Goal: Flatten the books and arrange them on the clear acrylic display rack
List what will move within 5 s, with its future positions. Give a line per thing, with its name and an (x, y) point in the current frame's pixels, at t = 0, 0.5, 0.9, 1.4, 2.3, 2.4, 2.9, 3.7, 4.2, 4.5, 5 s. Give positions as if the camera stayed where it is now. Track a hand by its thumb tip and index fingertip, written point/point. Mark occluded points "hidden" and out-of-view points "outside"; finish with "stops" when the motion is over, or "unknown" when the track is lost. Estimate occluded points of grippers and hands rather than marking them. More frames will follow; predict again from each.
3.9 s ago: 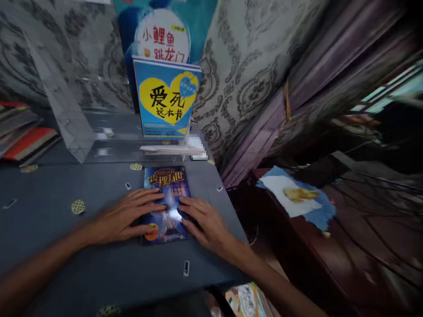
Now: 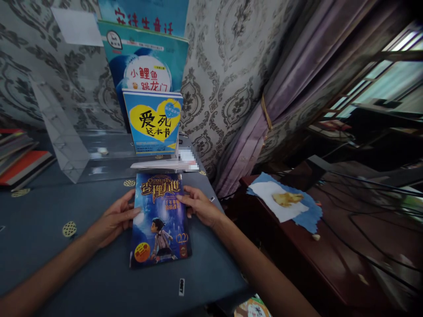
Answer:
dark blue book with gold title: (159, 217) (159, 214) (159, 209) (160, 194) (157, 169) (157, 168) (154, 150) (152, 137) (153, 133) (155, 142) (154, 149)
left hand: (144, 207)/(148, 185) (143, 206)/(147, 182) (142, 202)/(146, 180) (145, 192)/(146, 171) (145, 167)/(143, 157) (144, 165)/(142, 155) (143, 151)/(139, 138) (145, 141)/(134, 125) (141, 138)/(134, 122) (137, 145)/(134, 135) (134, 152)/(134, 144)
right hand: (174, 197)/(173, 194) (172, 200)/(171, 197) (172, 194)/(172, 193) (172, 183)/(172, 181) (167, 161)/(168, 160) (166, 160)/(168, 158) (166, 145)/(165, 141) (166, 134)/(165, 130) (167, 132)/(167, 128) unknown

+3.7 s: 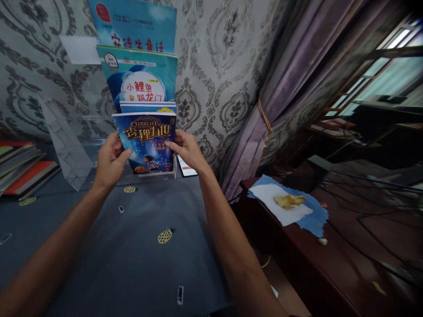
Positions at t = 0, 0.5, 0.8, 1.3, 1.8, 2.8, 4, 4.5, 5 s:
dark blue book with gold title: (147, 144) (149, 141) (152, 149) (152, 156) (154, 157) stops
left hand: (141, 149)/(131, 135) (138, 146)/(132, 131) (135, 152)/(133, 143) (133, 159)/(133, 152) (136, 163)/(130, 160) (136, 162)/(137, 160) (136, 162)/(136, 161) stops

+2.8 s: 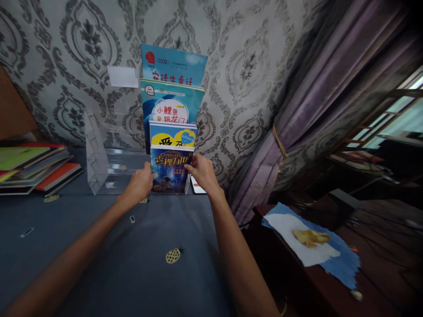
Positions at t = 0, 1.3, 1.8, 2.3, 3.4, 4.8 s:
right hand: (186, 166)/(188, 164) (186, 166)/(188, 166) (185, 166)/(187, 164) (185, 169)/(187, 168) (196, 166)/(193, 168) (184, 166)/(184, 169)

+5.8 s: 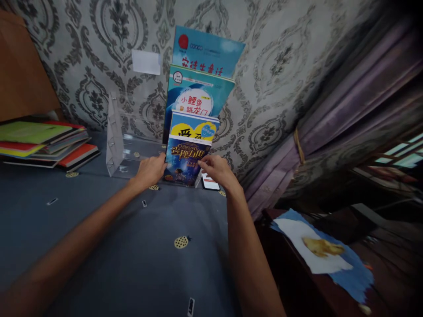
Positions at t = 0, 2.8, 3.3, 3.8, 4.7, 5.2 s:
green book with girl on cover: (30, 132) (30, 132) (23, 130) (29, 131) (48, 149) (62, 188)
left hand: (165, 164)/(163, 162) (58, 137)/(37, 136) (48, 145)/(41, 138) (48, 141)/(42, 141) (52, 161)/(57, 147) (60, 209)/(75, 194)
right hand: (198, 162)/(197, 167) (145, 223)/(144, 220) (146, 225)/(144, 230) (144, 226)/(142, 227) stops

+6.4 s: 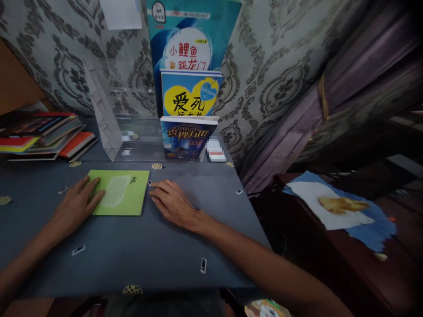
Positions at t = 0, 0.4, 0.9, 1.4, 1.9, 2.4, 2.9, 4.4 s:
green book with girl on cover: (114, 192) (143, 197) (180, 205) (194, 199) stops
left hand: (100, 191)/(98, 180) (129, 197)/(127, 187) (154, 190)/(159, 189) (159, 186)/(161, 186) (161, 185)/(161, 181) (176, 180)/(177, 177) (163, 174)/(169, 171) (191, 194)/(196, 189)
right hand: (151, 198)/(148, 197) (151, 202)/(152, 206) (156, 203)/(156, 200) (177, 195)/(176, 182) (190, 192)/(186, 181) (202, 184)/(198, 178) (164, 197)/(161, 188) (219, 202)/(212, 191)

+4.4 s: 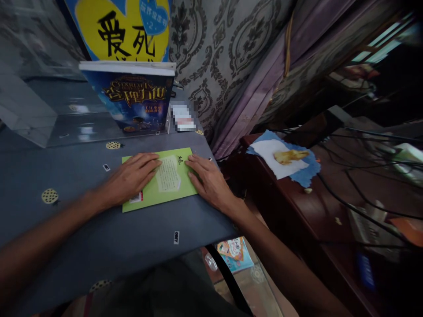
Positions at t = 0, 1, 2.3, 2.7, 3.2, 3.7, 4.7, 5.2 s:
green book with girl on cover: (161, 178) (161, 178) (175, 170) (164, 169) (164, 179) stops
left hand: (157, 173)/(164, 165) (145, 166)/(156, 163) (150, 176)/(157, 183) (137, 158)/(140, 165) (134, 162)/(131, 169) (136, 160)/(138, 163) (137, 159)/(143, 151) (139, 160)/(145, 151)
right hand: (189, 174)/(181, 165) (129, 233)/(121, 220) (227, 141)/(193, 154) (191, 166)/(183, 165) (181, 166)/(184, 167) (147, 162)/(146, 163) (139, 164)/(140, 151) (145, 164)/(147, 145)

